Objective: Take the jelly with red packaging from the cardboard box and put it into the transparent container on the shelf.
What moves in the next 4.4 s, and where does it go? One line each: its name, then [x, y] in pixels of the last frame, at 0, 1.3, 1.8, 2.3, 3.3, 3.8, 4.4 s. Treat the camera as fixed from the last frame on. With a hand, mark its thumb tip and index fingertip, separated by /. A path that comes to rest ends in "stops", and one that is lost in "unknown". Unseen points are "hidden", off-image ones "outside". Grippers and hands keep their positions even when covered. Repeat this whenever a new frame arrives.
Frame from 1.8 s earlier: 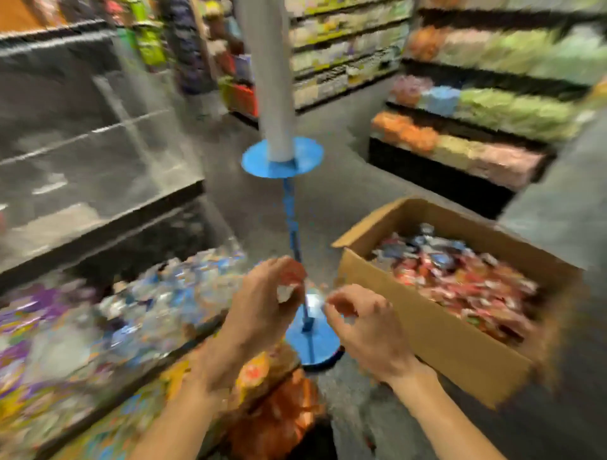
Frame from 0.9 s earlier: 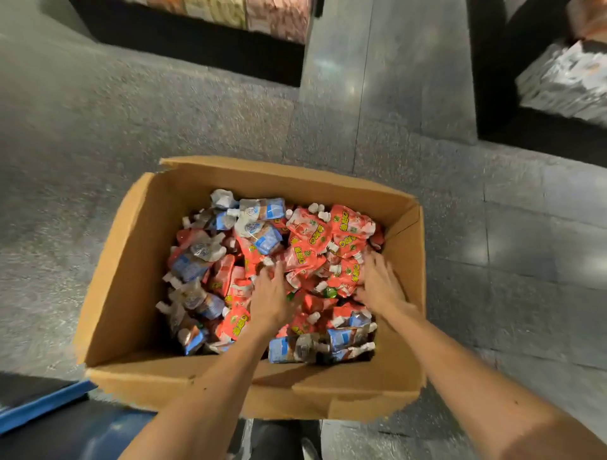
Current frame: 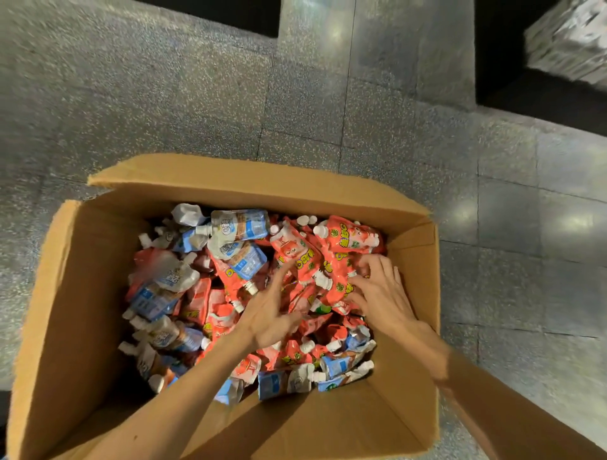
bunch of red jelly pouches: [321, 283] [313, 383] hidden hidden hidden hidden hidden
left hand: [304, 311]/[295, 257] [280, 430]/[281, 377] unknown
right hand: [348, 303]/[355, 290] [363, 389]/[348, 377] unknown

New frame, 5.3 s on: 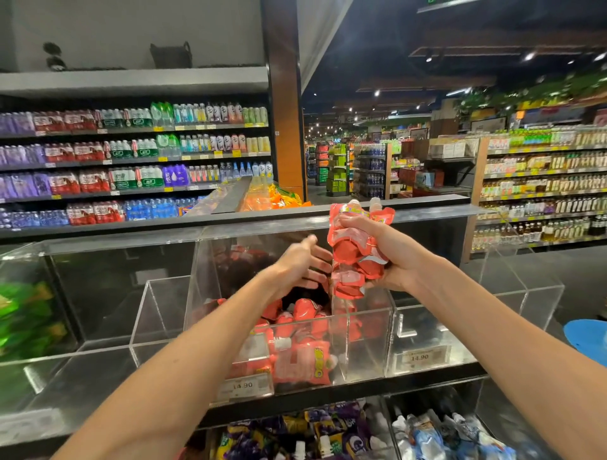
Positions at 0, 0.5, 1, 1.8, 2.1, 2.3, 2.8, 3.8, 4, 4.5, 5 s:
bunch of red jelly pouches: [357, 248] [286, 257] [299, 284] [295, 278] [295, 287] [289, 287] [293, 285] [245, 308] [247, 311] hidden hidden
left hand: [314, 238]/[331, 263] [292, 269]/[278, 217] [259, 298]/[259, 284] [228, 298]/[240, 289] [264, 298]/[279, 269] [283, 315]/[290, 259] [234, 282]/[253, 271] [227, 288]/[230, 278] [228, 280]/[238, 276] outside outside
right hand: [337, 223]/[333, 239] [272, 223]/[265, 247] [278, 279]/[287, 277] [271, 281]/[287, 270] [279, 277]/[283, 278] [280, 265]/[282, 272] [274, 273]/[316, 255] [232, 301]/[239, 294] [247, 283]/[241, 275] outside outside

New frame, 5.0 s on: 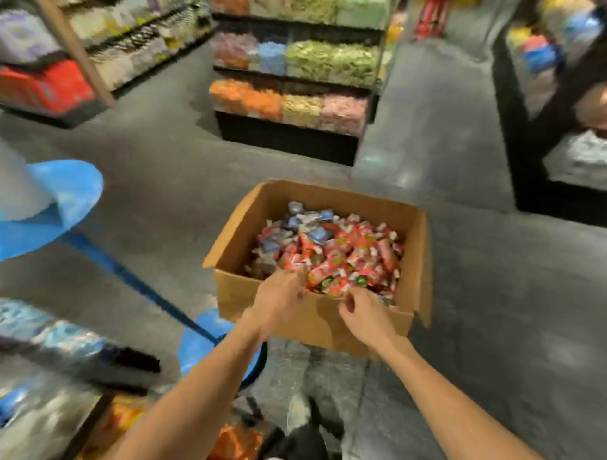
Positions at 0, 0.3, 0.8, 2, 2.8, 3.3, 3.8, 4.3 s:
bunch of red jelly pouches: hidden hidden [338, 275] [330, 251] [318, 224] [206, 233] hidden hidden
red jelly pouch: hidden hidden hidden [298, 254] [266, 217] [94, 262] hidden hidden
left hand: [298, 290]/[304, 282] [313, 275]/[309, 268] [328, 279]/[318, 266] [304, 260]/[300, 260] [275, 212]/[280, 221] [111, 251]/[158, 239] unknown
right hand: [341, 302]/[348, 310] [355, 291]/[362, 294] [339, 287]/[349, 284] [325, 261]/[337, 256] [328, 248]/[328, 243] [216, 269]/[201, 257] unknown

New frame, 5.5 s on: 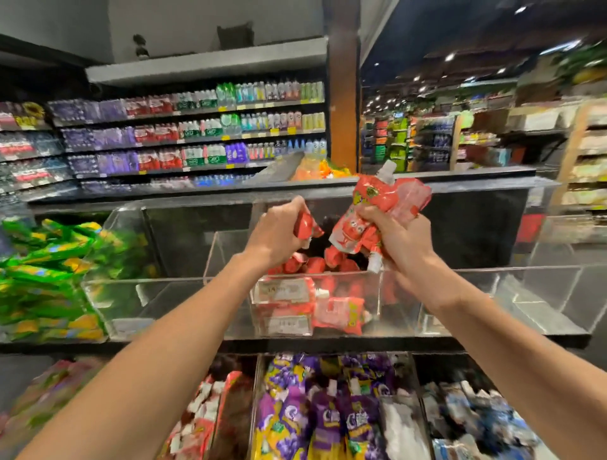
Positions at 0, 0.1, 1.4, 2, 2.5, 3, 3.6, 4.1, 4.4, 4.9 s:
bunch of red jelly pouches: [379, 211] [379, 213] [346, 211] [364, 197] [370, 197] [362, 210] [314, 234] [309, 255] [306, 266] [324, 272]
left hand: [307, 236]/[305, 219] [307, 235]/[308, 222] [332, 230]/[320, 198] [306, 268]/[323, 243] [353, 287]/[360, 273] [351, 278]/[354, 278] [304, 254]/[305, 219] [284, 267]/[272, 256] [279, 271]/[266, 265] [320, 239]/[308, 249]
right hand: [359, 211]/[365, 208] [359, 210]/[365, 209] [320, 205]/[333, 213] [335, 187]/[344, 195] [348, 186]/[355, 194] [340, 205]/[347, 210] [309, 254]/[323, 229] [320, 270]/[325, 251] [320, 286]/[326, 274] [345, 270]/[351, 273]

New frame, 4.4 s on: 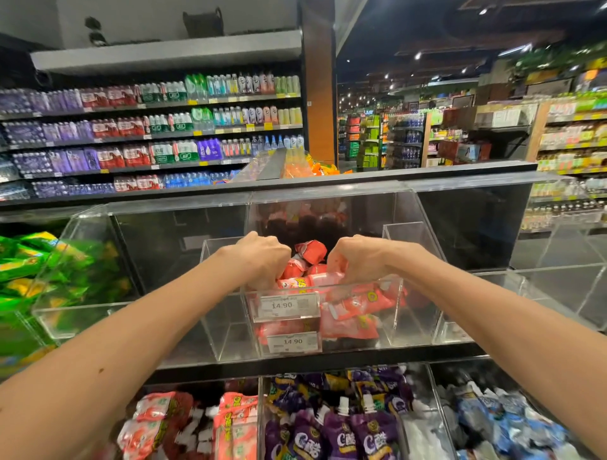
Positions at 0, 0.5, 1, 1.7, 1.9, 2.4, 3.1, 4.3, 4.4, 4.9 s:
bunch of red jelly pouches: [311, 275] [340, 284] hidden hidden hidden hidden hidden hidden hidden hidden
left hand: [279, 282]/[266, 277] [334, 246]/[319, 259] outside outside outside outside outside outside outside outside
right hand: [328, 298]/[335, 283] [365, 281]/[370, 284] outside outside outside unknown

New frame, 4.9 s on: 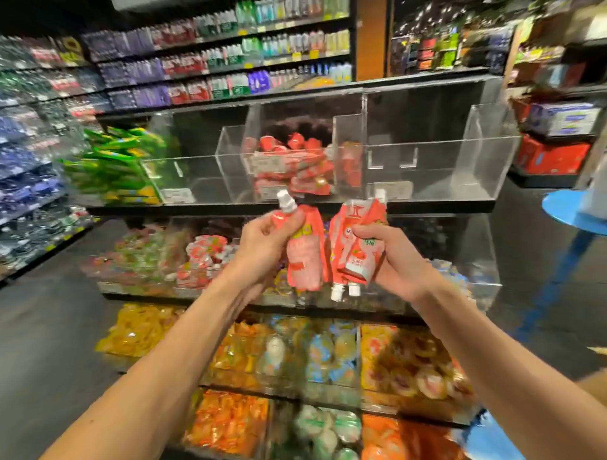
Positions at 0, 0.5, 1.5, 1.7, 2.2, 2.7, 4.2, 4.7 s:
bunch of red jelly pouches: [357, 245] [282, 200] [319, 93] [333, 98] [351, 99] [339, 101] [306, 116] [311, 116]
red jelly pouch: [304, 247] [263, 183] [280, 101] [299, 110] [331, 145] [315, 145] [280, 134] [286, 139]
left hand: [303, 218]/[306, 223] [250, 139]/[251, 174] [283, 113]/[281, 96] [302, 123]/[300, 109] [335, 148]/[335, 139] [323, 130]/[332, 131] [281, 137]/[289, 127] [284, 138]/[295, 129]
right hand: [348, 235]/[335, 228] [265, 195]/[260, 191] [306, 83]/[311, 86] [320, 89]/[330, 93] [336, 89]/[349, 90] [324, 94]/[336, 98] [294, 115]/[298, 114] [298, 113]/[307, 112]

